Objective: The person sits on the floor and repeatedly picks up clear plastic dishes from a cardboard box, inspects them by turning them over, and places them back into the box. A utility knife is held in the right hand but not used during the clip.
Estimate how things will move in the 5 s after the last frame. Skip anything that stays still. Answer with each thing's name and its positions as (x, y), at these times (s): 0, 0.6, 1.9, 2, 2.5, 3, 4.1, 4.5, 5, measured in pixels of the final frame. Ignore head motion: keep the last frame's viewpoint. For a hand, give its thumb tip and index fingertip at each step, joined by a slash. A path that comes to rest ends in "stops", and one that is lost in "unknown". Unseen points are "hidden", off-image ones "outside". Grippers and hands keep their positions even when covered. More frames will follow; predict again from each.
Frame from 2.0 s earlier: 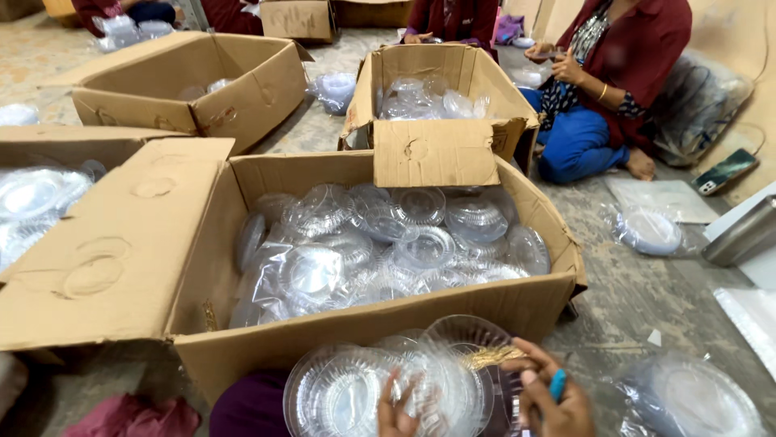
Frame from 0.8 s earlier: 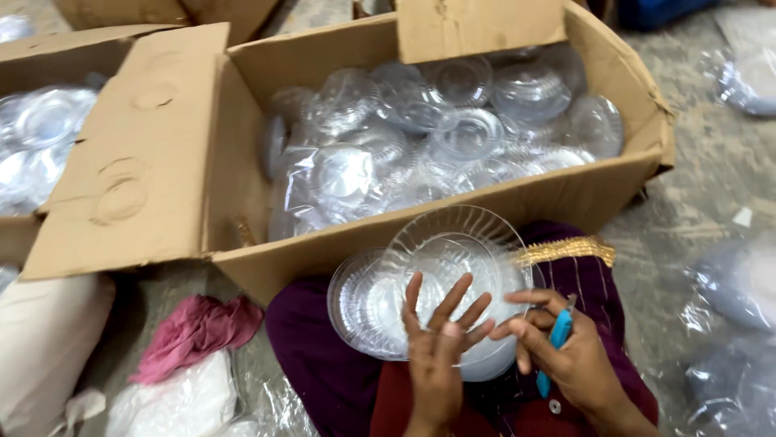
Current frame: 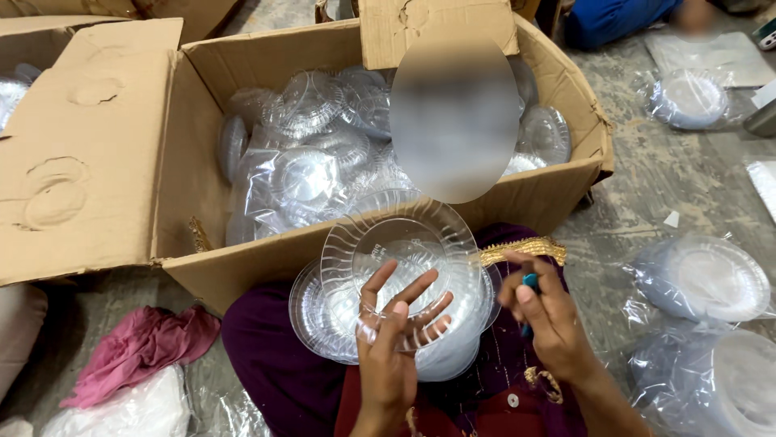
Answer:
blue utility knife: (529, 297) (531, 290) (504, 295) (498, 298) (511, 293) (496, 295) (518, 283) (532, 292) (506, 291)
clear plastic plate: (401, 272) (442, 276) (425, 270) (422, 270) (424, 260) (428, 265) (442, 271) (444, 262) (419, 280)
left hand: (400, 302)/(390, 265) (433, 306)/(433, 272) (436, 298)/(421, 263) (435, 297)/(420, 263) (433, 292)/(424, 263) (432, 296)/(430, 270) (442, 299)/(437, 271) (440, 294)/(438, 267) (341, 304)/(315, 268)
right hand: (525, 290)/(513, 261) (502, 350)/(503, 274) (472, 335)/(491, 281) (467, 331)/(487, 286) (466, 324)/(501, 298) (464, 327)/(487, 289) (496, 327)/(504, 278) (513, 281)/(508, 259) (476, 280)/(470, 261)

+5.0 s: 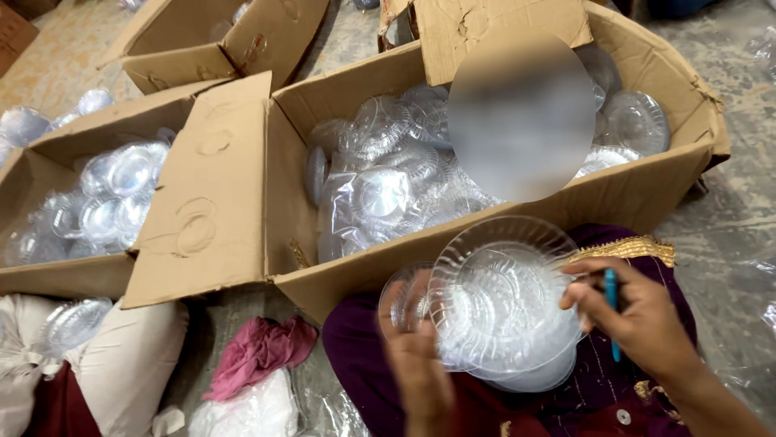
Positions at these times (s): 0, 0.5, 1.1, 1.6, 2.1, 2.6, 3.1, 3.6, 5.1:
blue utility knife: (612, 306) (587, 286) (628, 155) (537, 131) (545, 128) (538, 129) (561, 125) (561, 124) (554, 121)
clear plastic plate: hidden hidden (490, 124) (479, 117) (493, 101) (474, 121) (527, 81) (519, 87) (503, 108)
clear plastic plate: hidden hidden (488, 126) (469, 130) (433, 119) (450, 93) (441, 85) (448, 87) (497, 127)
left hand: (429, 321)/(401, 286) (441, 164)/(438, 153) (455, 123)/(450, 122) (433, 119)/(431, 123) (394, 119)/(399, 116) (424, 115)/(418, 108) (404, 107)/(409, 99) (416, 119)/(413, 93) (451, 119)/(445, 100)
right hand: (574, 294)/(564, 273) (560, 294)/(557, 273) (589, 149)/(593, 143) (509, 111)/(511, 104) (518, 105)/(522, 97) (511, 110)/(512, 102) (555, 82)/(555, 82) (554, 81)/(554, 80) (538, 88)/(539, 88)

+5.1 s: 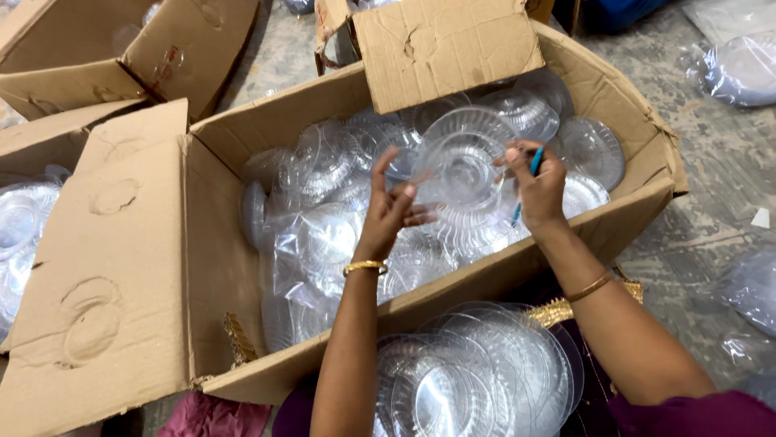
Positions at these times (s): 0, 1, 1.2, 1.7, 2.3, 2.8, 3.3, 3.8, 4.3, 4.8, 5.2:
blue utility knife: (527, 180) (602, 339) (617, 326) (650, 340) (688, 340) (663, 341) (645, 391) outside (611, 412) (572, 429) outside
clear plastic plate: (468, 164) (530, 257) (546, 282) (564, 298) (610, 280) (588, 282) (564, 329) (528, 402) (510, 411) (461, 406) (467, 408)
clear plastic plate: hidden hidden hidden hidden (453, 201) (348, 205) (416, 345) outside (407, 404) outside outside
left hand: (409, 182)/(400, 156) (441, 230)/(450, 222) (495, 321)/(521, 321) (468, 256)/(460, 224) (433, 196)/(418, 189) (313, 217)/(310, 226) (343, 362)/(338, 343) outside outside/(341, 417) outside/(390, 428) outside/(371, 434)
right hand: (508, 144)/(506, 140) (570, 309)/(540, 297) (612, 283)/(571, 264) (613, 306)/(596, 284) (657, 294)/(640, 273) (635, 299)/(619, 279) (612, 354)/(588, 320) (591, 426)/(559, 379) (565, 409)/(546, 366) (520, 413)/(505, 378) (524, 414)/(507, 391)

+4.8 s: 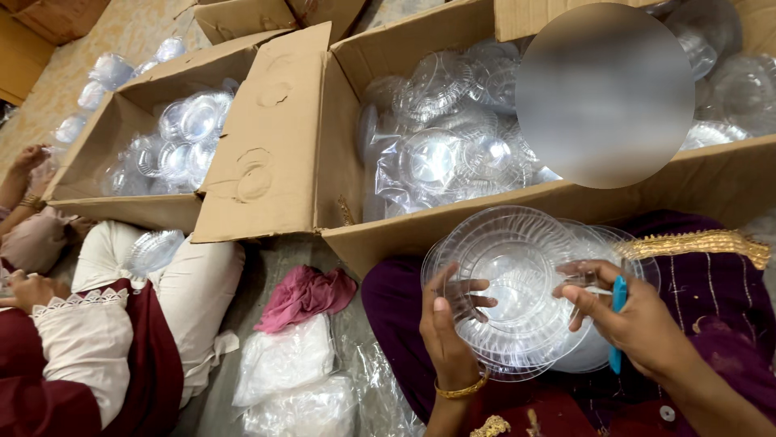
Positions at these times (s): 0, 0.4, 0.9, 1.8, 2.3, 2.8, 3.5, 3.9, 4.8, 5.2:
blue utility knife: (617, 316) (619, 324) (643, 326) outside outside outside outside outside outside (760, 353)
clear plastic plate: (515, 285) (520, 286) (548, 284) (740, 212) outside (701, 276) (708, 278) stops
clear plastic plate: (497, 291) (498, 281) (484, 279) (464, 276) (438, 276) (477, 280) (641, 290) (648, 280) (647, 272) (630, 266)
left hand: (440, 295)/(453, 263) (433, 294)/(437, 264) (418, 293)/(428, 268) (391, 302)/(414, 270) (399, 298)/(393, 269) (460, 302)/(439, 257) (605, 326)/(572, 264) (615, 322)/(582, 259) (617, 315)/(584, 254) (615, 318)/(576, 257)
right hand: (569, 291)/(563, 270) (572, 289)/(561, 279) (602, 287)/(586, 282) outside outside outside (735, 427)/(757, 345) (740, 412)/(771, 344) (725, 398)/(763, 346) (716, 387)/(732, 334)

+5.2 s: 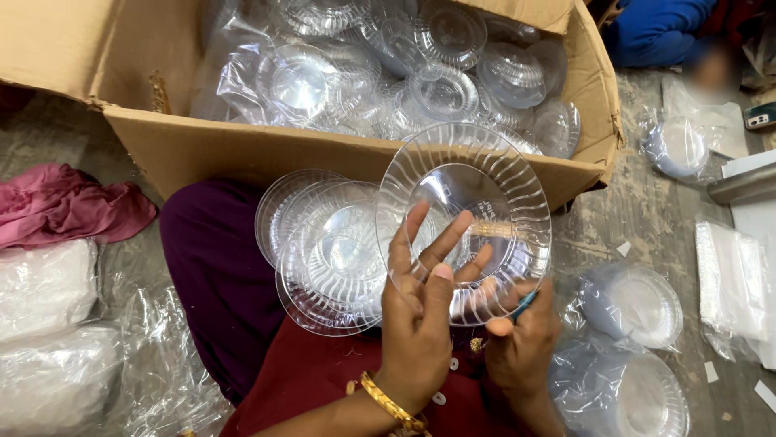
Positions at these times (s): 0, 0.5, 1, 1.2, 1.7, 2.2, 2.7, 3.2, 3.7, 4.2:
blue utility knife: (524, 305) (529, 281) (539, 279) (539, 279) (530, 282) (511, 287) (517, 282) (519, 277) (520, 276) (526, 293)
clear plastic plate: (463, 225) (470, 224) (465, 224) (468, 226) (461, 226) (451, 220) (453, 225) (456, 216) (469, 209) (464, 228)
left hand: (444, 266)/(425, 206) (447, 258)/(433, 208) (442, 253)/(432, 208) (445, 255)/(435, 209) (438, 253)/(429, 212) (433, 249)/(423, 207) (434, 252)/(422, 209) (437, 248)/(420, 206) (453, 247)/(446, 216) (458, 264)/(444, 214)
right hand: (496, 328)/(507, 292) (499, 317)/(519, 262) (496, 320)/(515, 261) (495, 322)/(518, 255) (488, 314)/(510, 255) (482, 305)/(495, 271) (484, 305)/(492, 266) (479, 302)/(503, 254) (473, 307)/(500, 262) (489, 316)/(514, 257)

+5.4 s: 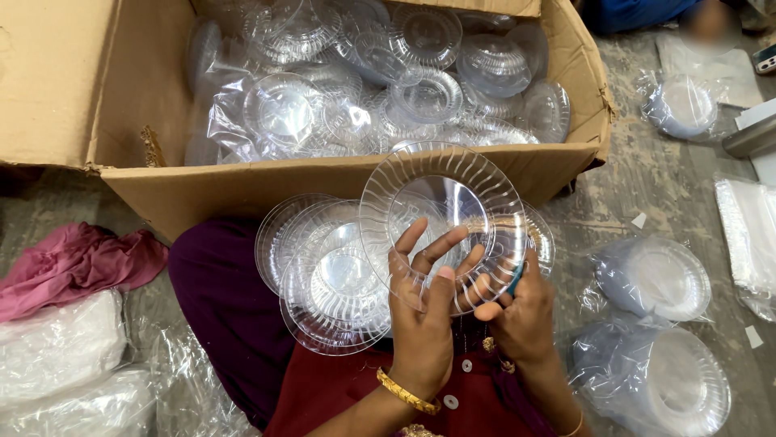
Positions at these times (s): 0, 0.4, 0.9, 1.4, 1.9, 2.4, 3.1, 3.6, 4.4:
blue utility knife: (514, 280) (516, 276) (517, 272) (509, 274) (480, 284) (558, 308) (482, 379) stops
clear plastic plate: (443, 229) (444, 227) (448, 225) (439, 228) (417, 225) (456, 295) (360, 376) (387, 401) (411, 419)
left hand: (447, 265)/(422, 221) (448, 263)/(422, 220) (454, 262)/(427, 219) (446, 260)/(421, 221) (429, 259)/(400, 220) (350, 267)/(395, 233) (277, 354)/(331, 300) (367, 337)/(395, 317) (403, 341)/(433, 321)
right hand: (481, 311)/(497, 250) (487, 306)/(501, 251) (481, 311)/(510, 246) (475, 298)/(496, 253) (459, 290)/(473, 273) (519, 277)/(527, 271) (446, 380)/(430, 364) (485, 404)/(458, 393) outside/(464, 360)

